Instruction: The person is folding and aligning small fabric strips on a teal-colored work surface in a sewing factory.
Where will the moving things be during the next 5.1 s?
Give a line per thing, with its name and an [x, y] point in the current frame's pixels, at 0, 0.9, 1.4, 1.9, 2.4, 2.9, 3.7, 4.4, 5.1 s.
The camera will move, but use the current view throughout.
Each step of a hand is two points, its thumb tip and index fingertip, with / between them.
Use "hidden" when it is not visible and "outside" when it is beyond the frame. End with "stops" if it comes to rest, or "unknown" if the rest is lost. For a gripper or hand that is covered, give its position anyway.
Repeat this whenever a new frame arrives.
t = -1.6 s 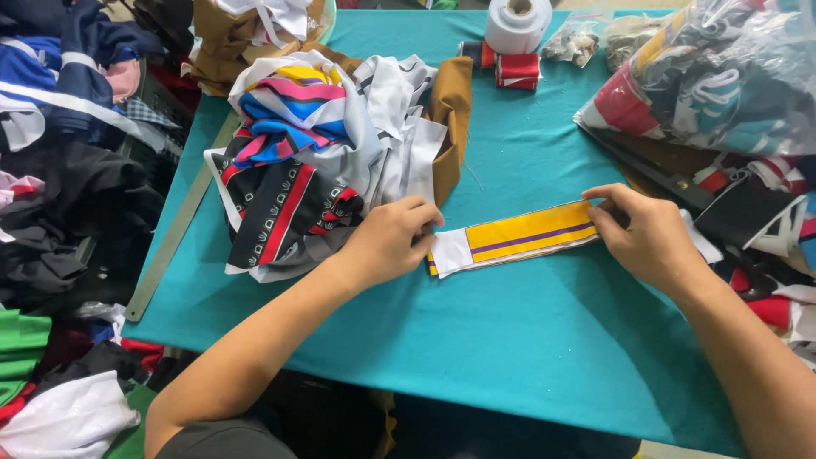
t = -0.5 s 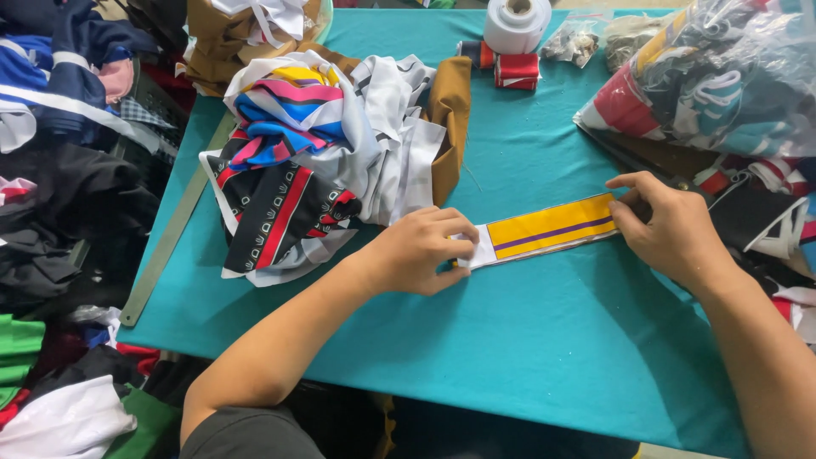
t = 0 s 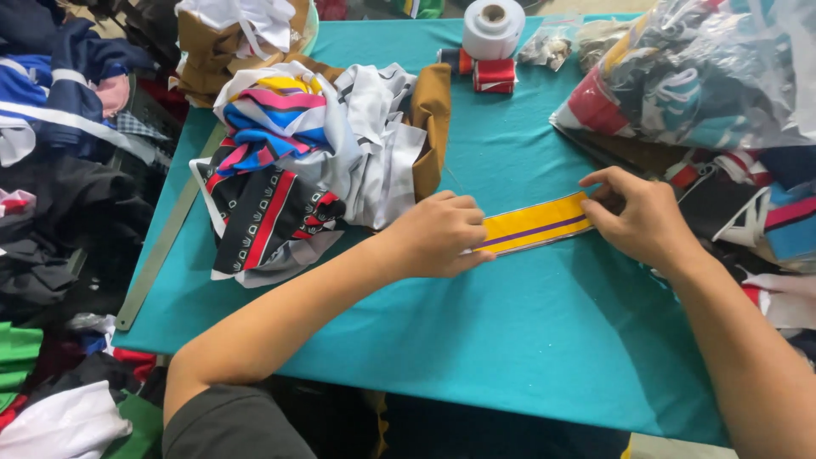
yellow fabric strip with purple stripe and white end: [520, 228] [545, 221] [547, 217] [545, 221] [540, 220] [528, 231] [525, 223] [522, 228] [537, 215]
left hand: [491, 259]/[472, 244] [559, 284]/[573, 233] [557, 282]/[577, 231] [555, 255]/[562, 209] [553, 246]/[559, 194] [540, 221]/[545, 209] [533, 198]/[536, 190] [530, 202]/[540, 197] [537, 204]/[544, 187]
right hand: [584, 204]/[582, 189] [573, 202]/[572, 178] [584, 200]/[586, 176] [584, 196]/[581, 180] [564, 217]/[574, 215] [548, 225]/[550, 223] [545, 214]/[548, 203] [550, 215]/[547, 205] [550, 217]/[559, 183]

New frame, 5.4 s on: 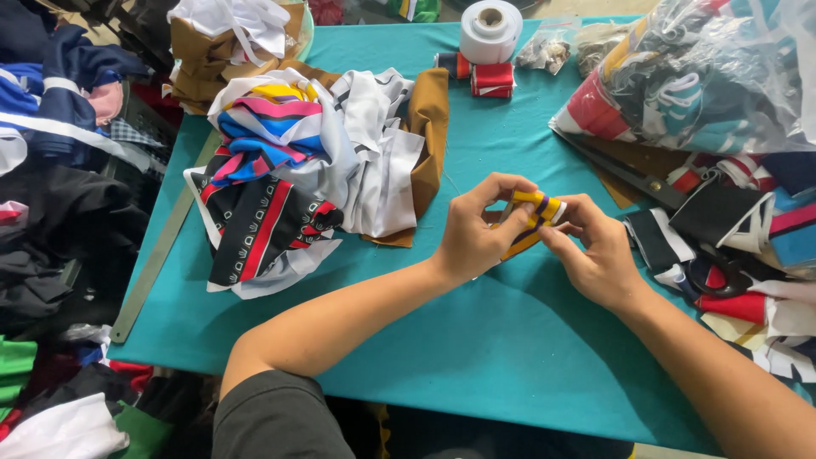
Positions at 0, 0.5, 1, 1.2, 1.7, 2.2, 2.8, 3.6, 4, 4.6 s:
yellow fabric strip with purple stripe and white end: [534, 218] [541, 225] [544, 228] [544, 229] [544, 230] [537, 233] [532, 231] [545, 226] [567, 220] [552, 229]
left hand: [530, 204]/[535, 190] [530, 214]/[543, 178] [533, 206]/[552, 191] [533, 207]/[554, 194] [537, 207]/[552, 187] [530, 207]/[547, 194] [531, 208]/[538, 194] [544, 212]/[540, 181] [554, 244]/[547, 240] [544, 240]/[553, 244]
right hand: [540, 229]/[542, 208] [560, 220]/[551, 217] [564, 218]/[557, 217] [570, 212]/[567, 203] [556, 220]/[561, 198] [557, 221]/[556, 206] [553, 218]/[551, 194] [548, 215]/[551, 196] [581, 197]/[581, 182] [577, 198]/[577, 194]

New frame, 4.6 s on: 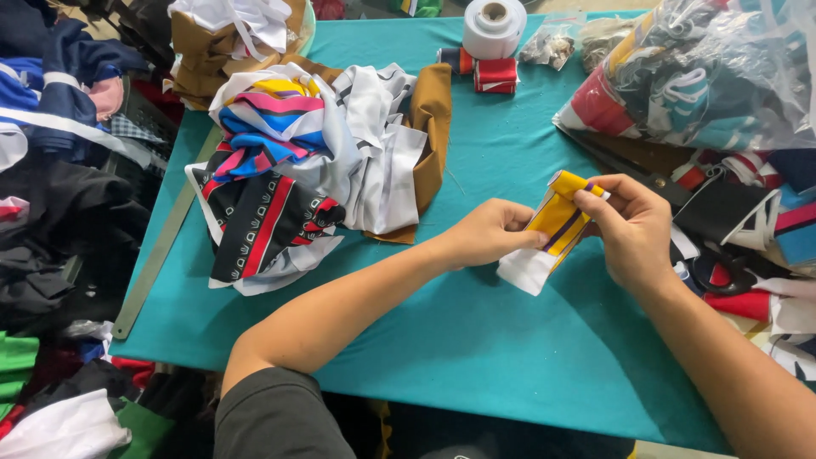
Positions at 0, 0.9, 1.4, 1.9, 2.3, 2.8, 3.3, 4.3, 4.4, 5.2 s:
yellow fabric strip with purple stripe and white end: [556, 226] [538, 231] stops
left hand: [548, 237]/[556, 242] [539, 199]/[549, 184] [546, 208]/[558, 198] [538, 201]/[538, 183] [534, 204]/[544, 170] [539, 209]/[549, 186] [541, 200]/[541, 211] [539, 198]/[544, 197] [538, 197]/[545, 188] [532, 204]/[546, 194]
right hand: [582, 195]/[581, 191] [554, 211]/[554, 190] [548, 217]/[559, 164] [555, 210]/[559, 194] [552, 209]/[553, 190] [561, 204]/[553, 191] stops

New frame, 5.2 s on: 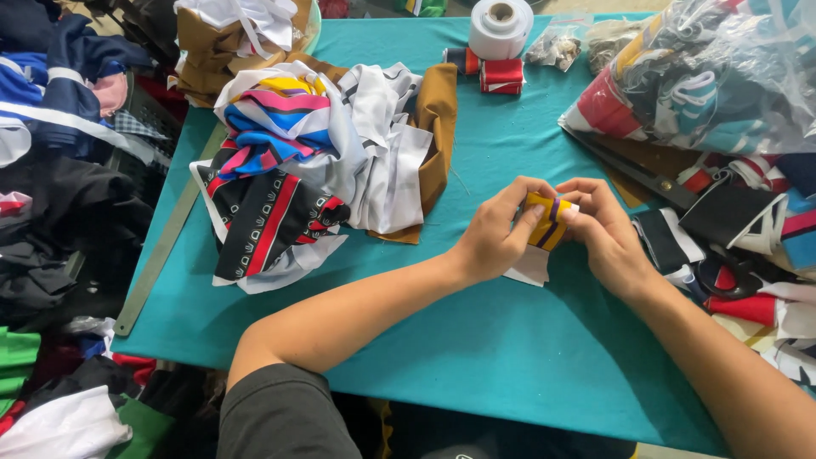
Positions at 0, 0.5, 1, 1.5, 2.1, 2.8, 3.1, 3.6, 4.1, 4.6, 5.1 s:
yellow fabric strip with purple stripe and white end: [543, 229] [548, 223] [551, 224] [547, 228] [550, 226] [545, 227] [543, 226] [547, 218] stops
left hand: [538, 205]/[552, 195] [543, 202]/[551, 173] [546, 209]/[558, 187] [549, 203]/[557, 196] [549, 206]/[554, 192] [548, 205]/[548, 196] [547, 212]/[546, 196] [541, 205]/[546, 186] [546, 209]/[558, 179] stops
right hand: [567, 209]/[559, 189] [566, 209]/[561, 179] [559, 223]/[563, 174] [561, 209]/[550, 180] [569, 213]/[558, 188] [565, 215]/[547, 197] [563, 215]/[550, 187] [559, 212]/[554, 195] [552, 220]/[560, 188] [567, 209]/[563, 176] [562, 214]/[558, 192]

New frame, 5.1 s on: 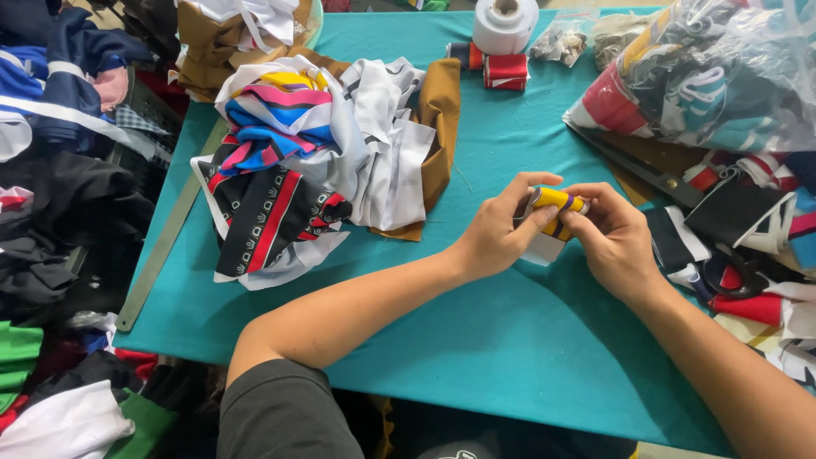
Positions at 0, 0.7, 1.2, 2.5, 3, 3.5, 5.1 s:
left hand: [550, 210]/[561, 175] [543, 207]/[547, 214] [558, 204]/[548, 218] [549, 205]/[551, 187] [557, 225]/[566, 200] [538, 210]/[558, 185] [546, 211]/[548, 188]
right hand: [566, 212]/[563, 190] [564, 210]/[562, 190] [560, 213]/[556, 197] [562, 218]/[564, 190] [563, 216]/[563, 177] [550, 220]/[566, 178] [562, 208]/[572, 188]

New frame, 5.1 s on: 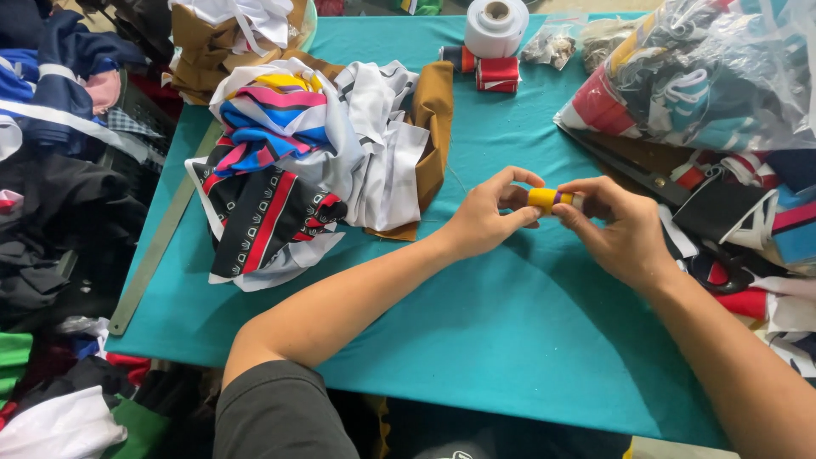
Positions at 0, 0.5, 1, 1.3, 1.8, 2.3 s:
left hand: [541, 210]/[542, 187] [536, 216]/[543, 200] [535, 221]/[543, 210] [539, 224]/[546, 215] [538, 224]/[546, 219] [546, 229]/[548, 233]

